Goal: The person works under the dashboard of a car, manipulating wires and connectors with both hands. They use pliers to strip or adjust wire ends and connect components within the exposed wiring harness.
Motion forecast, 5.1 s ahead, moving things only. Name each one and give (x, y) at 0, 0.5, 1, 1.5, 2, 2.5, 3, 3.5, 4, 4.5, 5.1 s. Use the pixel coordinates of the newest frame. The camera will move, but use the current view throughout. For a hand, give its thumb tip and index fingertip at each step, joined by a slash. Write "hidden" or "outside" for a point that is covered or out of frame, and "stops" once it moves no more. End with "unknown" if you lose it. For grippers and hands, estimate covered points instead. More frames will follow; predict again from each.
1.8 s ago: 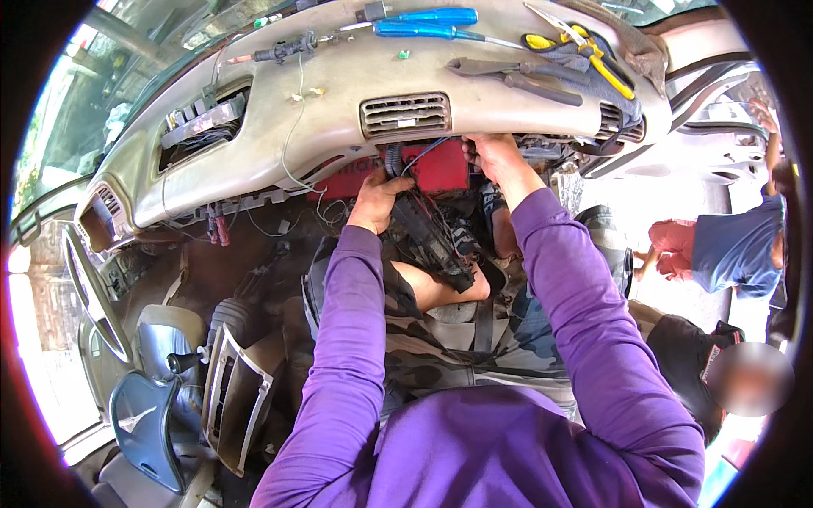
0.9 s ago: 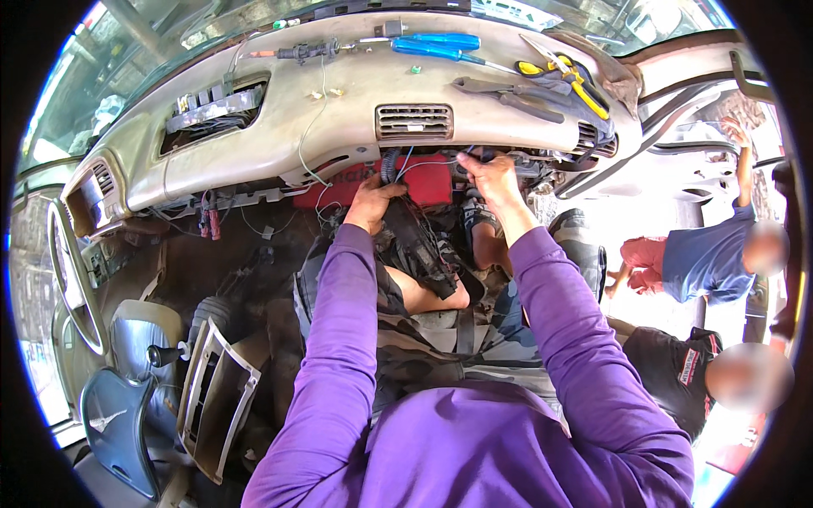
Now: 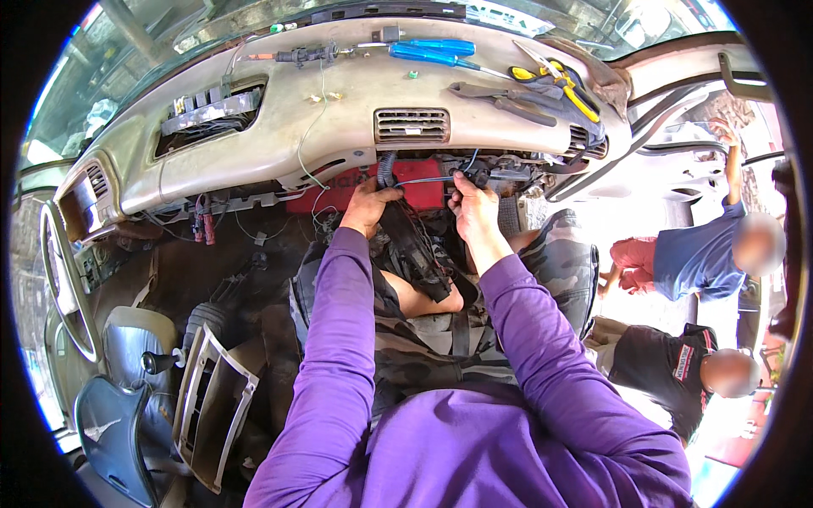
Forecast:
dark metal pliers: (495, 98) (495, 98) (495, 98) (495, 98) (500, 97) (515, 175) (458, 216) (461, 225) (462, 208) (458, 212) (455, 219)
black electrical tape roll: (476, 180) (480, 180) (454, 197) (414, 67) (387, 68) stops
thin blue wire: (434, 179) (431, 180) (434, 186) (418, 183) (426, 181) (417, 191) (423, 198) (424, 205) (411, 199) stops
left hand: (399, 192)/(395, 187) (400, 195)/(392, 185) (424, 207)/(422, 190) (415, 199)/(414, 194) (424, 200)/(426, 189) (415, 205)/(416, 194) (417, 210)/(416, 200) (415, 215)/(415, 205) (410, 209)/(406, 206) stops
right hand: (455, 173)/(459, 176) (452, 176)/(457, 180) (429, 196)/(432, 197) (418, 94)/(423, 77) (516, 118)/(507, 81) (507, 178)/(519, 154) (461, 236)/(473, 236) (461, 242)/(471, 243) (469, 236)/(477, 221) (471, 236)/(479, 223) (460, 238)/(470, 231)

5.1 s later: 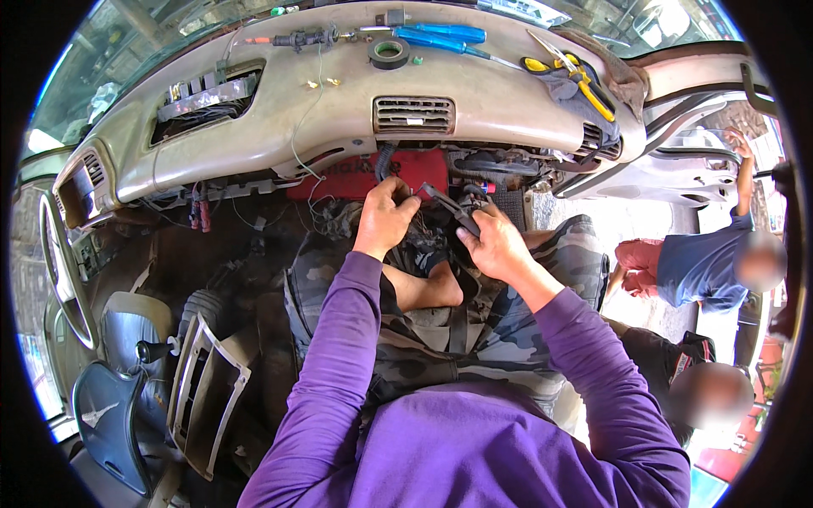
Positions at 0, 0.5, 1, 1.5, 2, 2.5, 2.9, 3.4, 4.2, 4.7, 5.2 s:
dark metal pliers: (457, 212) (454, 201) (450, 195) (455, 195) (450, 194) (449, 216) (451, 204) (450, 206) (460, 194) (454, 199) (448, 214)
thin blue wire: (415, 193) (406, 180) (411, 184) (414, 184) (409, 184) (418, 189) (413, 187) (410, 195) (411, 176) (406, 183) (417, 192)
left hand: (413, 201)/(409, 195) (402, 183)/(409, 178) (404, 186)/(410, 184) (408, 188)/(408, 189) (405, 187)/(407, 190) (418, 192)/(414, 190) (437, 196)/(419, 193) (426, 191)/(403, 203) (412, 181)/(413, 178) (414, 188)/(418, 194) (418, 195)/(414, 191)
right hand: (462, 233)/(472, 226) (462, 229)/(472, 215) (465, 221)/(468, 200) (468, 219)/(474, 207) (463, 222)/(471, 205) (448, 235)/(456, 240) (460, 227)/(470, 216) (452, 228)/(461, 219) (467, 220)/(476, 205) (462, 225)/(470, 206) (452, 237)/(461, 238)

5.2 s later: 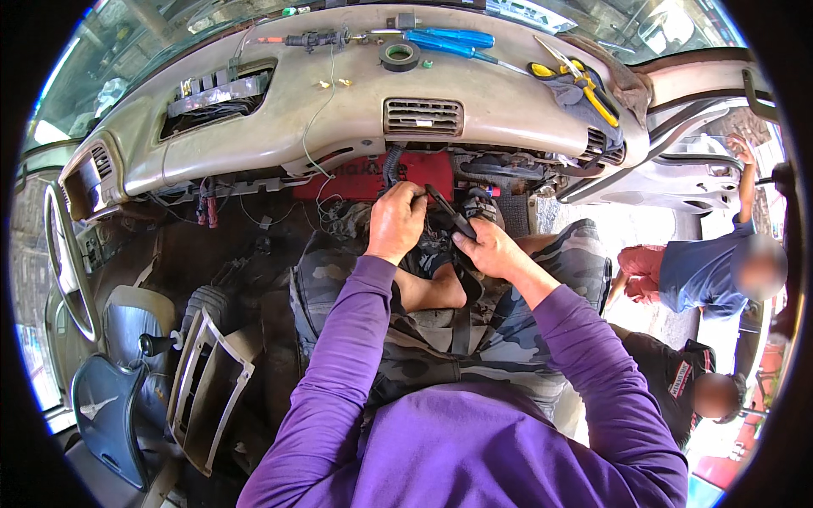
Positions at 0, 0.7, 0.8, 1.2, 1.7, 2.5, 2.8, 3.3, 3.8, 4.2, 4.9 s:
dark metal pliers: (453, 216) (454, 215) (454, 218) (460, 219) (494, 180) (507, 105) (510, 79) stops
small brass wire terminal: (344, 83) (344, 83) (344, 83) (344, 83) (344, 83) (344, 83) (344, 83) (406, 141) (449, 187) (443, 191) (439, 192)
left hand: (424, 196)/(420, 193) (444, 201)/(423, 201) (444, 203)/(424, 203) (443, 203)/(423, 200) (401, 182)/(410, 186) (435, 189)/(429, 188) (435, 188)/(427, 189) (434, 193)/(428, 194) (432, 195)/(431, 193) (427, 198)/(428, 192) (426, 199)/(429, 196)
right hand: (457, 239)/(465, 240) (456, 234)/(464, 222) (454, 233)/(465, 229) (454, 233)/(462, 227) (496, 208)/(509, 196) (435, 45)/(433, 40) (373, 82)/(370, 72) (408, 116)/(414, 112) (456, 189)/(452, 181) (448, 192)/(445, 187) (444, 194)/(440, 191)

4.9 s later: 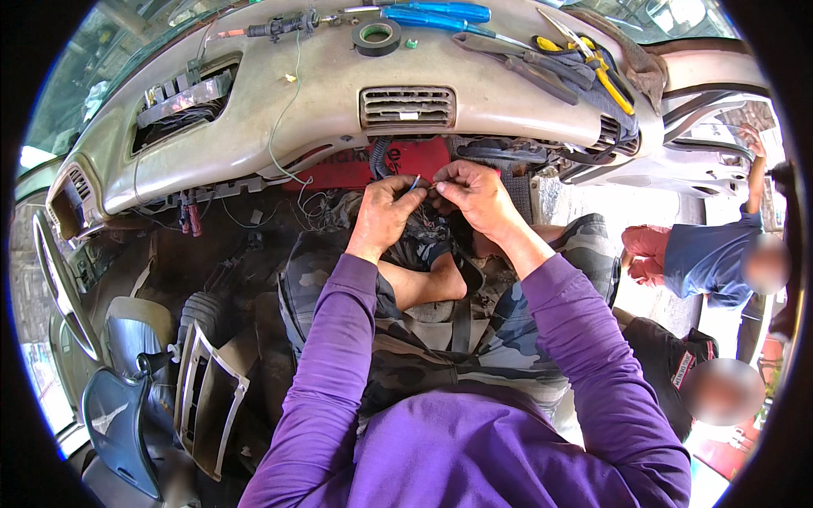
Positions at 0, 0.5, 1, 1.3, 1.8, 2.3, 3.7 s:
dark metal pliers: (511, 58) (511, 58) (511, 58) (520, 56) (485, 200) (468, 188) (468, 194)
thin blue wire: (414, 184) (415, 184) (394, 177) (398, 168) (391, 167) (398, 176) (401, 176)
small brass wire terminal: (433, 185) (434, 185) (413, 175) (417, 170) (407, 165) (420, 174) (423, 173)
left hand: (419, 193)/(423, 187) (420, 192)/(421, 188) (403, 182)/(409, 185) (411, 175)/(416, 175) (404, 173)/(408, 174) (413, 177)/(421, 179) (413, 179)/(420, 181)
right hand: (439, 186)/(435, 183) (439, 185)/(435, 182) (504, 136)/(512, 123) (541, 91)/(550, 72) (489, 225)/(505, 211) (477, 220)/(486, 197) (473, 226)/(484, 204)

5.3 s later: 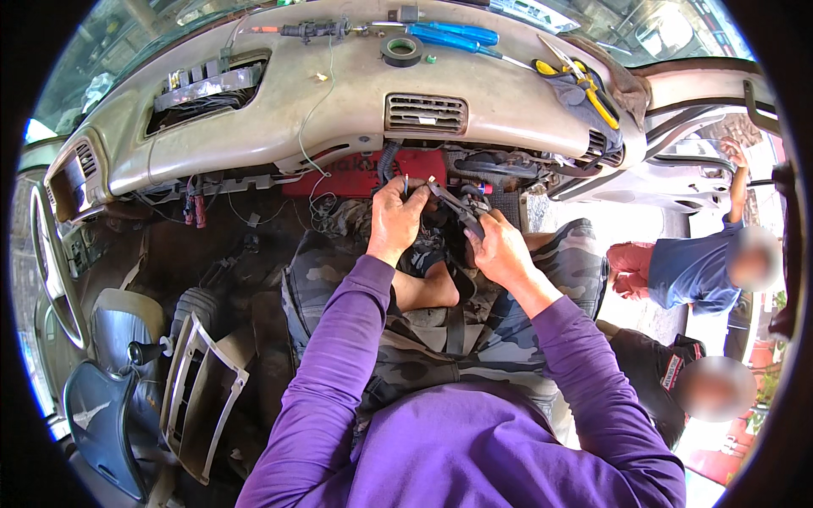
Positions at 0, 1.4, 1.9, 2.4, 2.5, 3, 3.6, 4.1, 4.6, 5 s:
right hand: (470, 234)/(480, 229) (457, 238)/(467, 236) (461, 235)/(471, 234) (457, 236)/(468, 235) (456, 237)/(467, 236) (458, 235)/(467, 234) (463, 237)/(472, 231) (480, 233)/(472, 199) (477, 233)/(470, 200) (479, 237)/(475, 208)

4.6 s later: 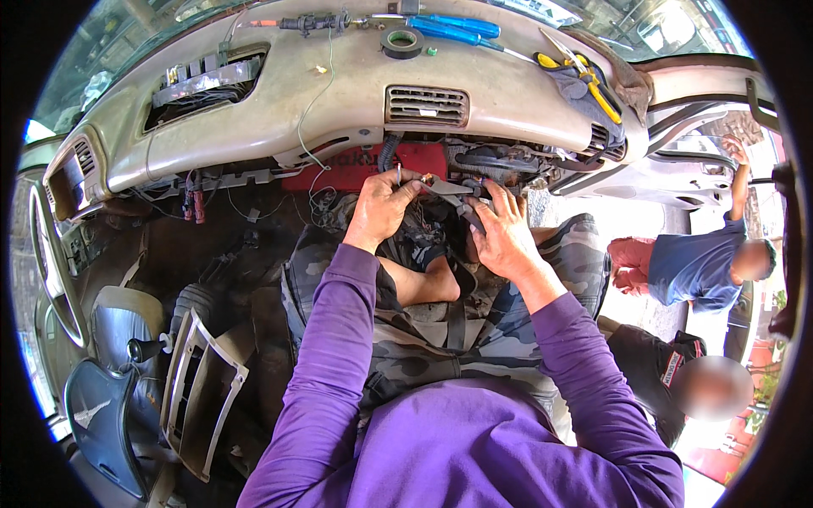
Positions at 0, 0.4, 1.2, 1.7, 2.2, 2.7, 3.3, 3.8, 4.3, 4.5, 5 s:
right hand: (478, 231)/(471, 198) (480, 235)/(476, 207) (474, 235)/(476, 210) (475, 235)/(476, 208) (474, 246)/(472, 217) (476, 238)/(477, 216) (479, 235)/(477, 210) (480, 238)/(478, 215) (480, 234)/(479, 208) (481, 233)/(478, 211) (483, 235)/(482, 215)

